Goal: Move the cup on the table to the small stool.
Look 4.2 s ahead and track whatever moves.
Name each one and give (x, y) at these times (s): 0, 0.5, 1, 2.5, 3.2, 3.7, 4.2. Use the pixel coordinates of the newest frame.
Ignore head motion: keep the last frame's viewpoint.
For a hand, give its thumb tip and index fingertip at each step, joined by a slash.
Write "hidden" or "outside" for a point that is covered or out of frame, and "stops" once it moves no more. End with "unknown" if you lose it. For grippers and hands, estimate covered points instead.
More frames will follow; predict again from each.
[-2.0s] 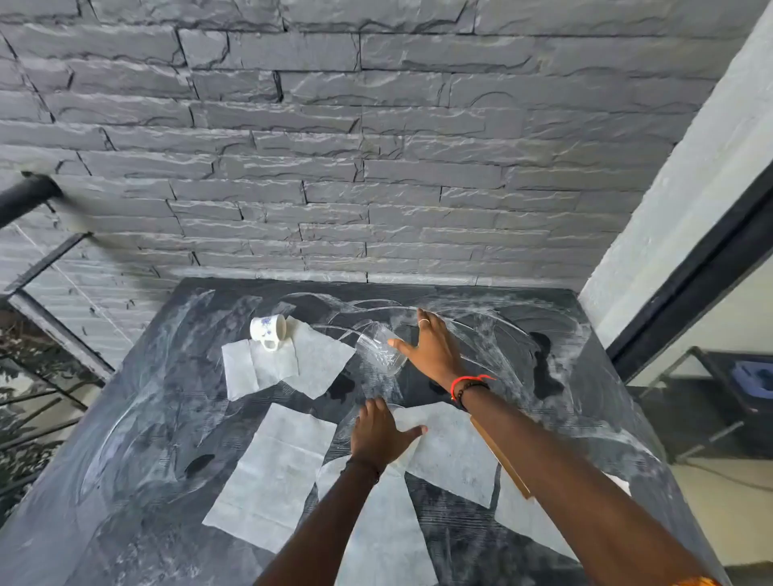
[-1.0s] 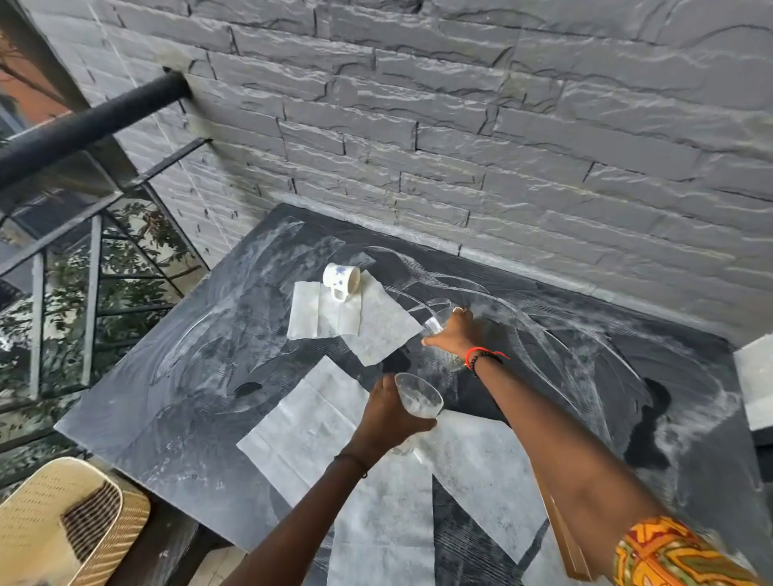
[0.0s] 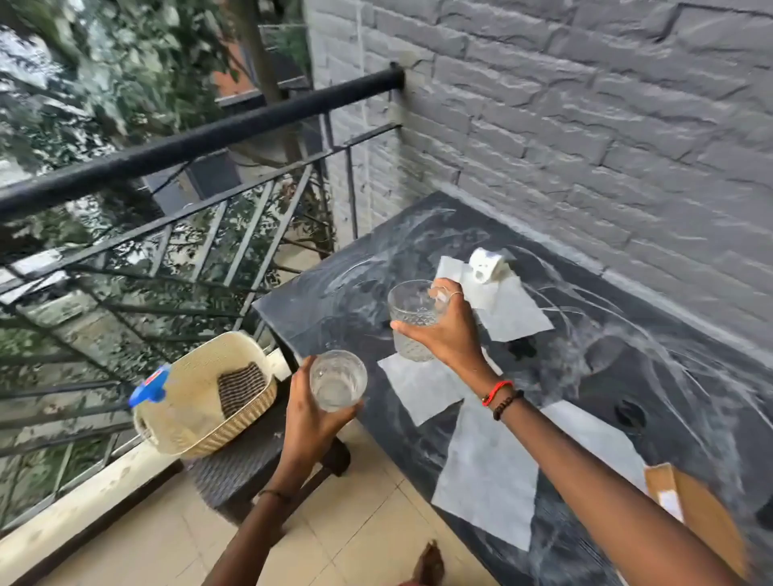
clear plain drinking glass: (337, 381) (203, 474) (191, 497) (188, 486) stops
clear patterned drinking glass: (415, 318) (252, 402) (231, 453) (231, 463) stops
left hand: (363, 405)/(323, 356) (231, 491)/(183, 454) (207, 512)/(171, 485) (206, 496)/(176, 469) (211, 498)/(171, 472) (210, 497)/(167, 473) (172, 490)/(145, 476)
right hand: (391, 324)/(431, 285) (226, 427)/(261, 362) (215, 483)/(237, 428) (225, 489)/(227, 439) (218, 491)/(225, 432) (219, 488)/(226, 433) (213, 487)/(222, 426)

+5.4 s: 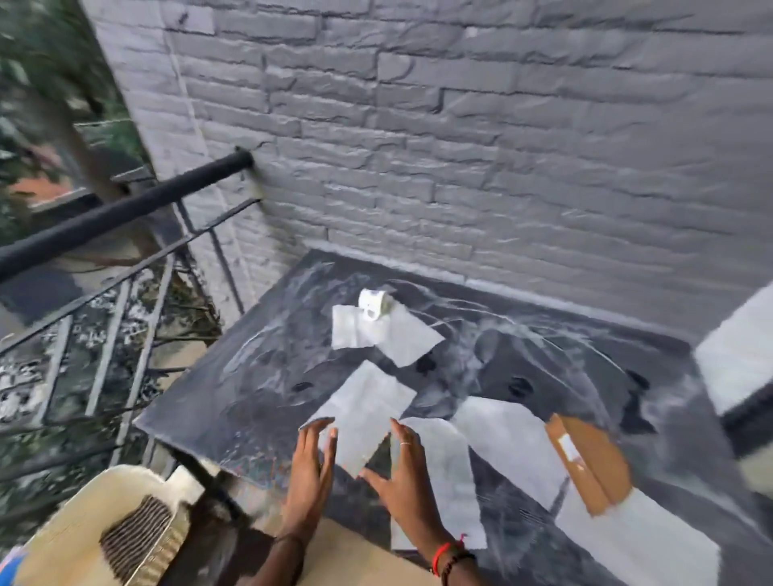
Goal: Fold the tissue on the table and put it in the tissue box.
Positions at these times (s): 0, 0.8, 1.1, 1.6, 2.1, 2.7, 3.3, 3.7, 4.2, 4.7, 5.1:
small white mug with blue print: (374, 304) (374, 304) (381, 304) (379, 295) (339, 306) (223, 432) (159, 578) (185, 580) (192, 581) (185, 585) (184, 583)
left hand: (333, 433)/(336, 423) (366, 311)/(368, 296) (372, 311)/(374, 284) (379, 305)/(372, 283) (349, 318)/(329, 302) (240, 434)/(216, 427) outside outside outside outside (143, 577)/(149, 564)
right hand: (358, 471)/(390, 420) (396, 314)/(410, 294) (384, 313)/(396, 295) (381, 312)/(394, 294) (348, 316)/(347, 309) (222, 459)/(221, 411) outside/(153, 563) outside/(186, 563) outside/(195, 560) outside/(198, 544) outside/(195, 552)

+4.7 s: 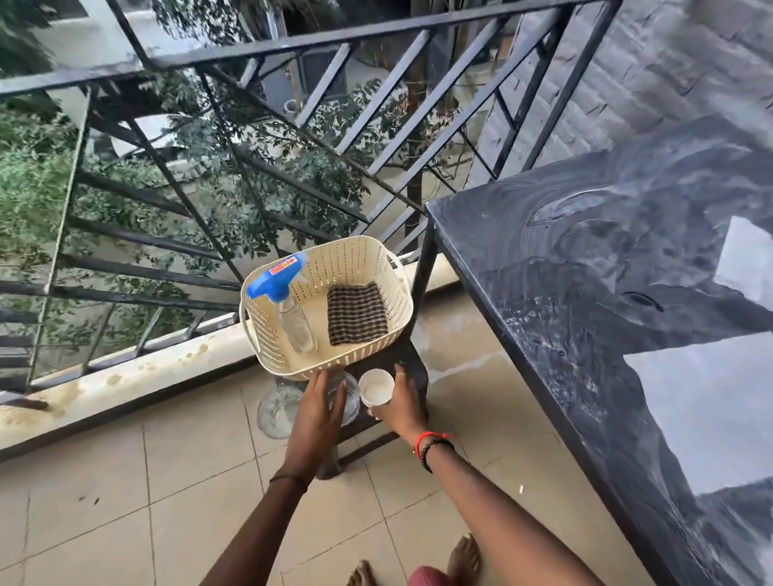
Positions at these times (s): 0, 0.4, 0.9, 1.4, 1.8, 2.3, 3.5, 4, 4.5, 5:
white creased tissue: (749, 260) (749, 260) (749, 260) (749, 260) (749, 260) (749, 260) (749, 260) (749, 260) (759, 273) outside
left hand: (345, 383)/(345, 369) (383, 374)/(393, 367) (680, 409)/(719, 414) outside outside outside outside outside outside outside
right hand: (368, 412)/(400, 364) (401, 420)/(424, 386) (754, 539)/(752, 513) outside outside outside outside outside outside outside

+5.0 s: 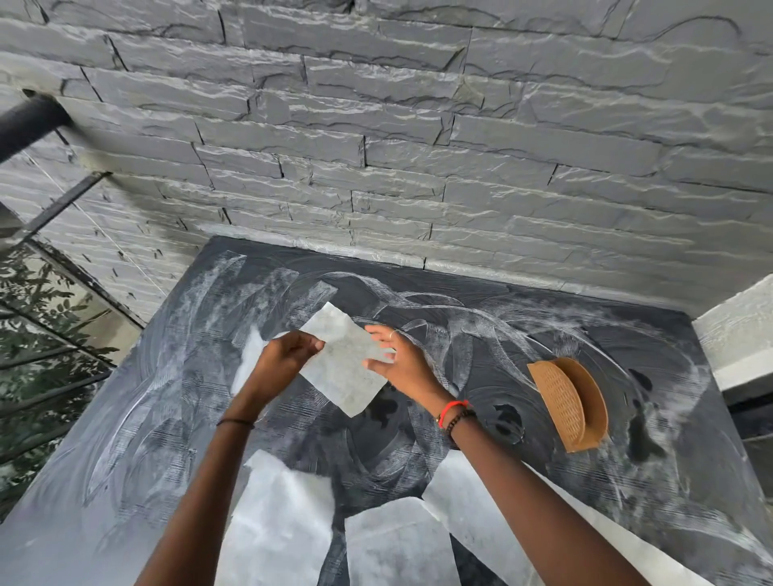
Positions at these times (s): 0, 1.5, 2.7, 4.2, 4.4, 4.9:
white creased tissue: (251, 359) (385, 438) (346, 364) (368, 364) (395, 371) (493, 467)
white tissue sheet: (342, 359) (342, 359) hidden (368, 365) (395, 373) (494, 468)
left hand: (317, 346)/(317, 347) (347, 367)/(356, 369) (316, 319)/(312, 333) (345, 332)/(337, 314) (372, 343)/(369, 320) (465, 418)/(463, 385)
right hand: (366, 364)/(369, 332) (382, 388)/(378, 366) (387, 364)/(390, 357) (412, 366)/(419, 358) (446, 387)/(446, 380) (555, 491)/(554, 474)

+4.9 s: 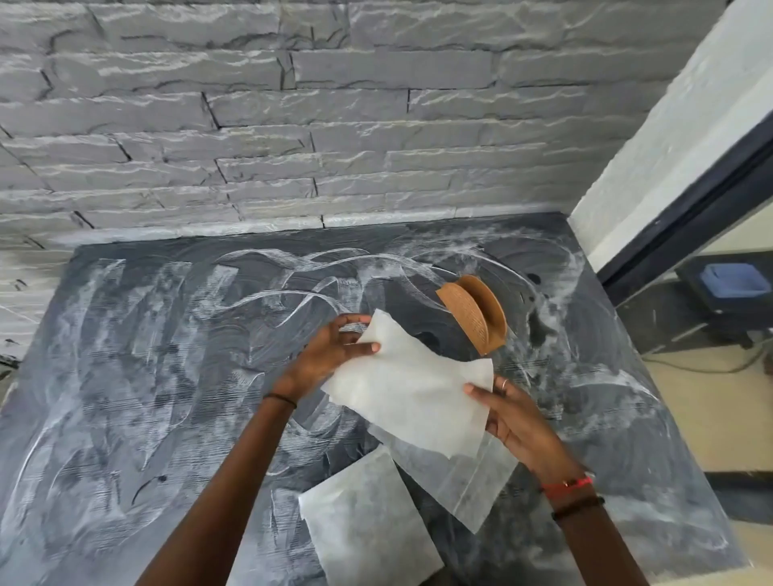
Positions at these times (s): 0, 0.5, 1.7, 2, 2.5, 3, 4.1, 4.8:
white creased tissue: (413, 387) (449, 453) (450, 451) (428, 426) (371, 511) (365, 533) (371, 537) (376, 401)
white tissue sheet: (413, 387) (451, 454) (453, 452) (431, 428) (373, 516) (365, 539) (371, 543) (376, 405)
white tissue sheet: (453, 469) hidden hidden (420, 422) (368, 495) (364, 515) (373, 518) (375, 387)
white tissue sheet: (366, 523) (366, 523) (366, 523) (366, 523) (366, 523) (364, 521) (372, 524) (375, 392)
left hand: (376, 351)/(371, 323) (412, 401)/(402, 391) (442, 408)/(460, 375) (407, 383)/(422, 349) (354, 425)/(364, 393) (329, 455)/(327, 426) (289, 451)/(282, 429) (296, 413)/(349, 413)
right hand: (464, 388)/(463, 374) (504, 471)/(515, 460) (455, 438)/(462, 411) (465, 464)/(461, 452) (419, 558)/(413, 534) (404, 573)/(418, 548) (363, 476)/(368, 461) (393, 381)/(384, 365)

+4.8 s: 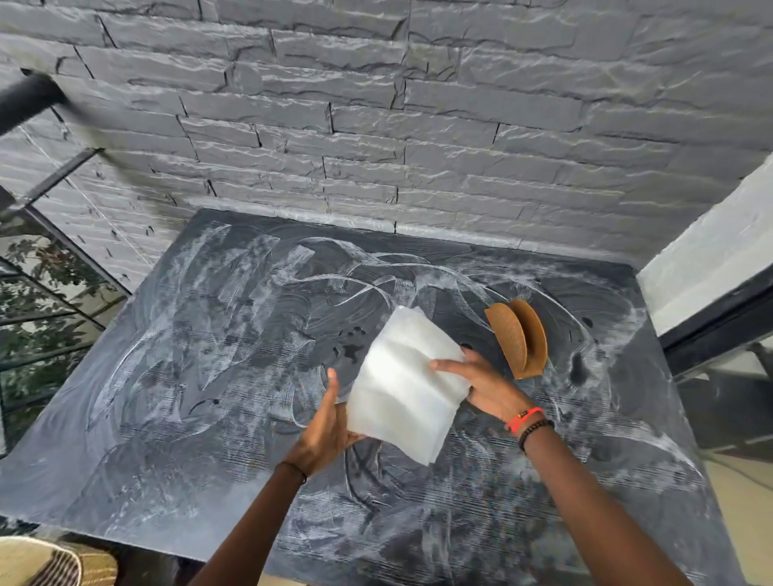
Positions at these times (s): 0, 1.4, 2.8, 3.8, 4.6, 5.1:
white creased tissue: (407, 384) (410, 367) (414, 378) (486, 350) (535, 320) (529, 330)
white tissue sheet: (407, 384) (410, 367) (414, 378) (486, 350) (535, 320) (529, 330)
white tissue sheet: (407, 384) (410, 367) (414, 378) (486, 350) (535, 320) (529, 330)
white tissue sheet: (407, 384) (409, 368) (416, 378) (480, 351) (528, 323) (521, 334)
left hand: (337, 375)/(380, 392) (414, 357)/(414, 364) (394, 359)/(399, 358) (492, 342)/(491, 337) (509, 322)/(512, 324) (514, 323)/(512, 320)
right hand: (428, 369)/(422, 356) (404, 417)/(399, 379) (457, 368)/(456, 363) (466, 379)/(506, 343) (544, 317)/(549, 317) (527, 315)/(532, 319)

